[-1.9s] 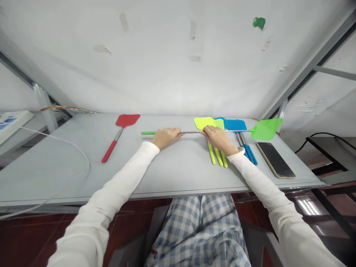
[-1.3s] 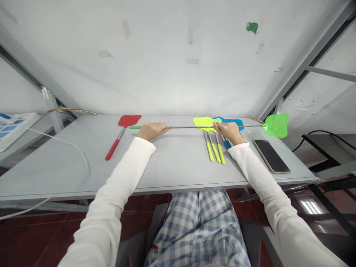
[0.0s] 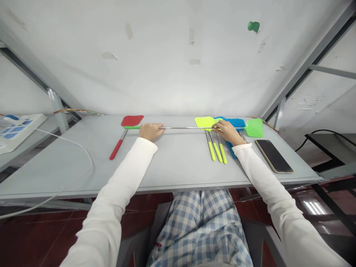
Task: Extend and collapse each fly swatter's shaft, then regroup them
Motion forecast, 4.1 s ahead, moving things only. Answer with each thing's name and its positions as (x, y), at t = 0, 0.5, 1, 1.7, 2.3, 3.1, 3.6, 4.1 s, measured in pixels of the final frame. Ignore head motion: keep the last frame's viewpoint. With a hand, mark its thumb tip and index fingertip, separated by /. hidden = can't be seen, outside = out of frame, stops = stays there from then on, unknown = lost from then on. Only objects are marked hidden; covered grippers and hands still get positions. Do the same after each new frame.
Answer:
green fly swatter: (194, 128) (209, 126) (208, 132) (195, 130) (202, 136) (184, 137) (188, 133) (185, 131)
left hand: (163, 126)/(160, 132) (171, 128)/(167, 133) (186, 133)/(182, 136) (166, 126)/(161, 130) (187, 133)/(181, 137) (176, 132)/(171, 135) (179, 131)/(174, 136) (178, 129)/(173, 133)
right hand: (213, 129)/(213, 128) (222, 125)/(218, 126) (203, 133)/(202, 133) (210, 132)/(211, 133) (197, 138)/(199, 136) (211, 135)/(202, 137) (214, 131)/(204, 130) (207, 133)/(202, 129)

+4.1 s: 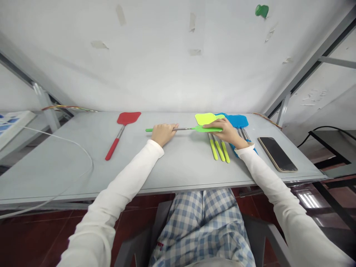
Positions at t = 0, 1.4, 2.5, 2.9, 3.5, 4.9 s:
green fly swatter: (185, 129) (204, 127) (186, 121) (200, 117) (210, 122) (196, 133)
left hand: (178, 126)/(173, 131) (182, 129)/(179, 129) (150, 121)/(147, 125) (156, 124)/(150, 126) (171, 129)/(167, 129) (184, 134)/(180, 135)
right hand: (210, 131)/(204, 127) (205, 128)/(207, 128) (226, 119)/(229, 121) (231, 116)/(231, 115) (219, 122)/(217, 125) (206, 135)/(202, 135)

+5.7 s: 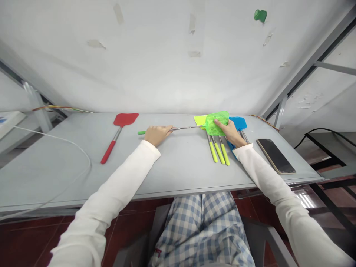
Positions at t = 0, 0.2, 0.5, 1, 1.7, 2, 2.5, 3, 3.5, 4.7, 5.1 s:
green fly swatter: (185, 128) (185, 131) (185, 131) (186, 132) (190, 133) (187, 135) (187, 135) (187, 132) (193, 132) (197, 136) (197, 132)
left hand: (173, 132)/(170, 132) (177, 133)/(172, 133) (177, 134)/(173, 134) (178, 134)/(174, 135) (182, 136)/(177, 139) (178, 138)/(175, 137) (178, 137)/(175, 137) (178, 133)/(175, 132) (183, 137)/(179, 142) (185, 136)/(179, 139) (181, 133)/(176, 134)
right hand: (213, 122)/(212, 122) (208, 125)/(208, 124) (209, 126)/(209, 125) (210, 124)/(209, 124) (218, 119)/(214, 121) (212, 126)/(211, 125) (212, 126)/(211, 124) (202, 131)/(200, 121) (204, 131)/(201, 133) (201, 136)/(200, 137) (195, 135)/(195, 132)

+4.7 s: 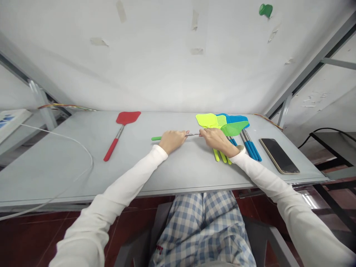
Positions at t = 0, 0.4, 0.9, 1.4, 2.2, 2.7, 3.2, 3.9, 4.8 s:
green fly swatter: (199, 134) (199, 131) (188, 128) (187, 132) (187, 134) (192, 127) (190, 121) (191, 119) (208, 127)
left hand: (188, 134)/(181, 137) (184, 131)/(179, 133) (175, 128)/(171, 131) (180, 133)/(175, 135) (185, 135)/(180, 137) (174, 131)/(171, 132) (161, 123)/(156, 125) (147, 119)/(140, 126) (164, 125)/(158, 130)
right hand: (203, 134)/(202, 136) (198, 134)/(197, 130) (221, 113)/(225, 107) (209, 127)/(208, 125) (207, 125)/(208, 113) (211, 126)/(209, 126) (217, 120)/(216, 120) (228, 118)/(227, 121) (217, 128)/(219, 130)

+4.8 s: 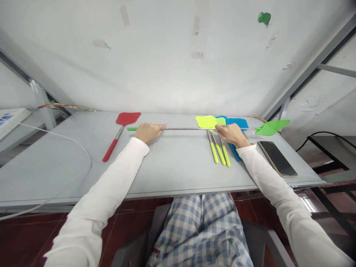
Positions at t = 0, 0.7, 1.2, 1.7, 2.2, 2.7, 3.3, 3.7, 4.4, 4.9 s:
green fly swatter: (207, 129) (211, 139) (192, 129) (193, 137) (183, 132) (185, 135) (187, 139) (189, 131) (205, 135) (204, 140)
left hand: (164, 126)/(157, 131) (190, 138)/(183, 141) (172, 129)/(168, 131) (186, 135)/(179, 139) (175, 131)/(170, 133) (180, 136)/(176, 136) (184, 140)/(182, 138) (189, 134)/(180, 142) (205, 132)/(208, 137) (131, 131)/(124, 127)
right hand: (216, 130)/(219, 131) (195, 142)/(198, 141) (210, 129)/(209, 132) (196, 137)/(196, 139) (214, 120)/(215, 117) (207, 127)/(206, 126) (203, 132)/(203, 129) (229, 112)/(214, 119) (206, 133)/(201, 131) (205, 135)/(202, 131)

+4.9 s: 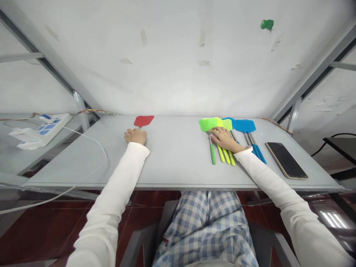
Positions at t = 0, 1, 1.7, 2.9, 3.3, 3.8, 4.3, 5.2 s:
red fly swatter: (137, 134) (207, 134) (205, 129) (202, 125) (205, 124) (211, 122) (216, 125) (213, 126)
left hand: (145, 131)/(140, 128) (205, 135)/(201, 141) (179, 137)/(174, 144) (174, 124)/(171, 127) (172, 125)/(169, 128) (165, 125)/(163, 128) (167, 125)/(163, 129) (163, 125)/(160, 129)
right hand: (211, 136)/(208, 131) (209, 135)/(208, 135) (234, 120)/(234, 119) (224, 127)/(227, 128) (230, 125)/(233, 127) (240, 121)/(239, 122) (223, 125)/(226, 125) (226, 125)/(228, 127)

